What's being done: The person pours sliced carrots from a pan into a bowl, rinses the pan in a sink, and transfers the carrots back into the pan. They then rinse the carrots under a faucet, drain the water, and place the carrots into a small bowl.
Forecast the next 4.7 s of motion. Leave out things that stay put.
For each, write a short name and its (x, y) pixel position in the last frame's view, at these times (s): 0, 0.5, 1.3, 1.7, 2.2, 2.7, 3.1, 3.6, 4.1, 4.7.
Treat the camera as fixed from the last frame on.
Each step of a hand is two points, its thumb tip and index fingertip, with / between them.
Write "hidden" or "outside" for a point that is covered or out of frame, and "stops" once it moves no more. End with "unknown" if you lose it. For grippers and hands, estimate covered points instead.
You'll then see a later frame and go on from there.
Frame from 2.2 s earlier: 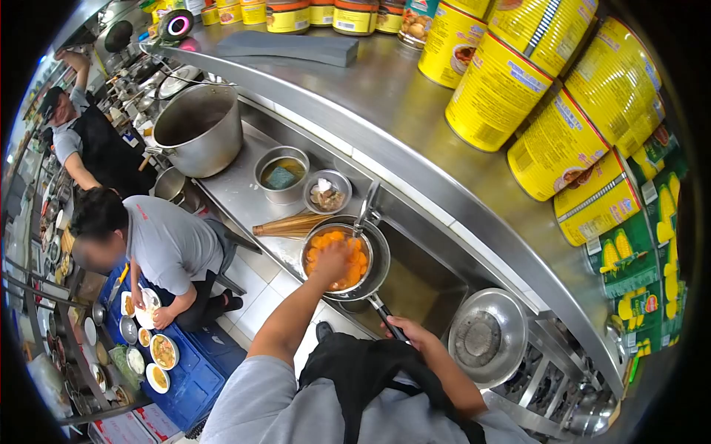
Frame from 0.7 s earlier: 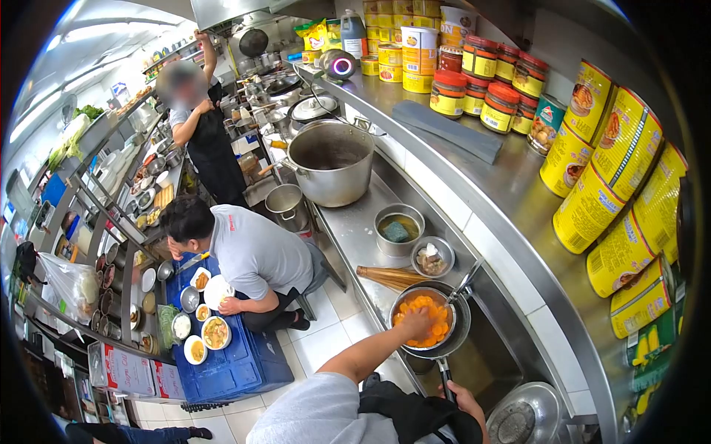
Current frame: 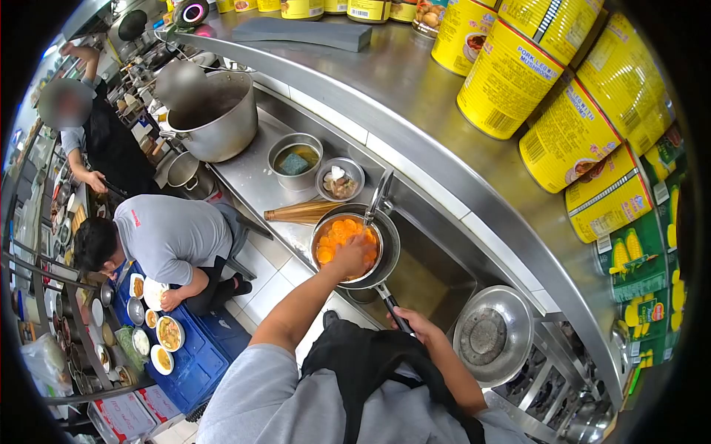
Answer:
frying pan with black handle: (358, 249) (357, 249) (362, 251) (385, 262) (420, 288) (433, 292) (445, 269) (427, 255) (359, 250) (353, 251)
steel bowl of sliced carrots: (347, 246) (347, 248) (353, 251) (379, 265) (399, 267) (393, 271) (392, 277) (391, 279) (358, 240) (358, 237)
left hand: (365, 257)/(369, 240) (357, 257)/(363, 244) (328, 222)/(327, 218) (357, 243)/(355, 238) (374, 260)/(368, 258) (368, 269)/(364, 268) (365, 277)/(363, 276) (360, 281)/(357, 281) (335, 248)/(332, 253) (342, 276)/(342, 270)
right hand: (395, 306)/(389, 314) (396, 305)/(389, 314) (385, 323)/(390, 322) (398, 341)/(403, 340) (418, 350)/(423, 352) (430, 356)/(436, 350) (442, 354)/(449, 351) (427, 343)/(436, 342) (388, 323)/(394, 322) (382, 316)/(392, 319)

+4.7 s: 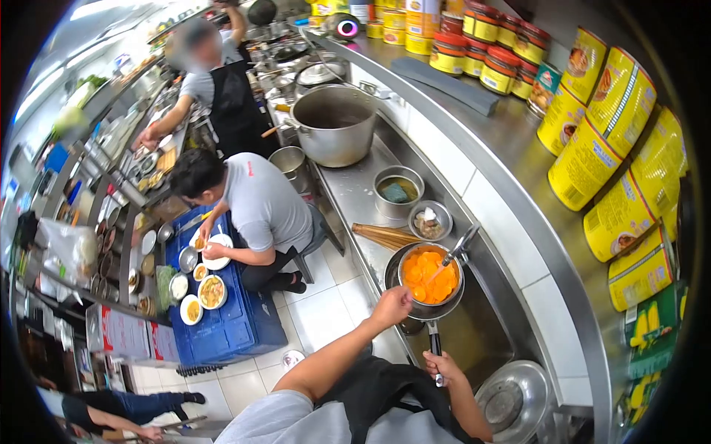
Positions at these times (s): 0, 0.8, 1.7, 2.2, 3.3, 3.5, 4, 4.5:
left hand: (407, 302)/(409, 296) (394, 333)/(399, 322) (333, 370)/(335, 367) (331, 377)/(332, 375) (334, 393)/(332, 392) (334, 393)/(333, 394) (337, 392)/(334, 389) (340, 387)/(336, 383)
right hand: (425, 350)/(432, 356) (432, 348)/(425, 351) (430, 349)/(424, 350) (429, 347)/(424, 350) (430, 326)/(425, 343) (426, 325)/(423, 342) (437, 325)/(432, 342) (439, 335)/(431, 351)

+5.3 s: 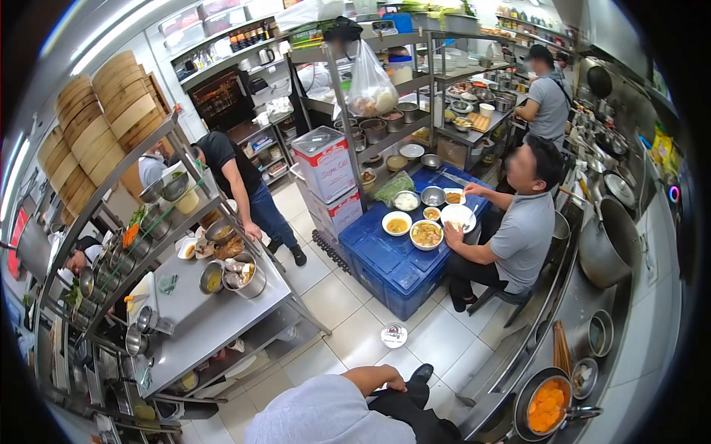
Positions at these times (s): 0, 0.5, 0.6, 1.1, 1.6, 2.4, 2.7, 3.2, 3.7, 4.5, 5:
frying pan with black handle: (542, 405) (544, 402) (543, 403) (541, 398) (541, 397) (542, 388) stops
right hand: (505, 435)/(487, 441) (502, 427)/(485, 435) (502, 426)/(484, 431) (500, 413)/(484, 413) (494, 398)/(484, 399) (496, 384)/(491, 386) (499, 387)/(492, 388) (552, 417)/(554, 414) (565, 419)/(563, 419) stops

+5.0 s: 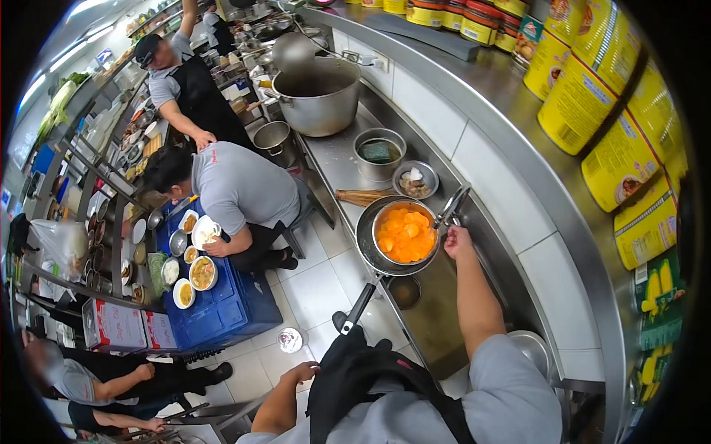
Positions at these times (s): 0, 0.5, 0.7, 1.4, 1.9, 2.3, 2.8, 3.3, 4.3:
left hand: (321, 366)/(318, 362) (323, 364)/(320, 360) (324, 364)/(320, 359) (326, 361)/(324, 357) (287, 361)/(286, 356) (196, 420)/(207, 425) (198, 419)/(201, 420) (237, 379)/(192, 321) (329, 366)/(323, 347)

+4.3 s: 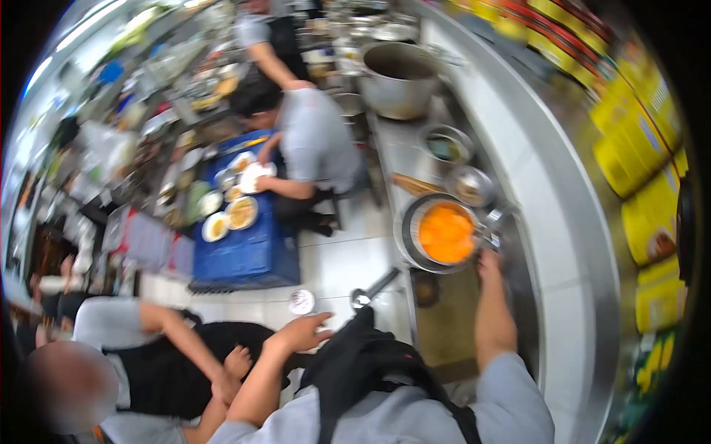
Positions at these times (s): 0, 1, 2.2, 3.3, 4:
left hand: (330, 331)/(331, 312) (320, 346)/(319, 329) (329, 376)/(334, 362) outside/(304, 438) outside
right hand: (482, 244)/(482, 246) (512, 235)/(503, 231) (483, 278)/(487, 273) (333, 428)/(333, 427) outside

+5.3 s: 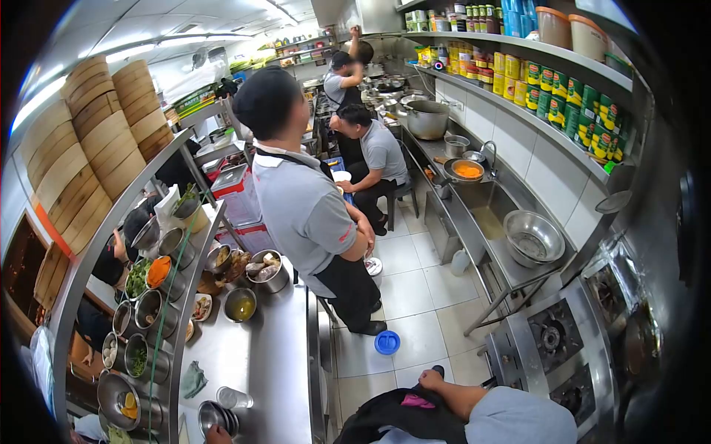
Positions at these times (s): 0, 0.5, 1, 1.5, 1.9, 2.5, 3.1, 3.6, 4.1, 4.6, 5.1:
small empty steel bowl: (214, 420) (198, 429) (278, 404) (390, 343) (442, 294) (464, 245) (492, 182) (488, 186) (496, 175) (503, 181) (503, 190)
left hand: (220, 427)/(216, 423) outside/(211, 443) unknown
right hand: (420, 376)/(420, 376) (394, 372)/(396, 372) unknown

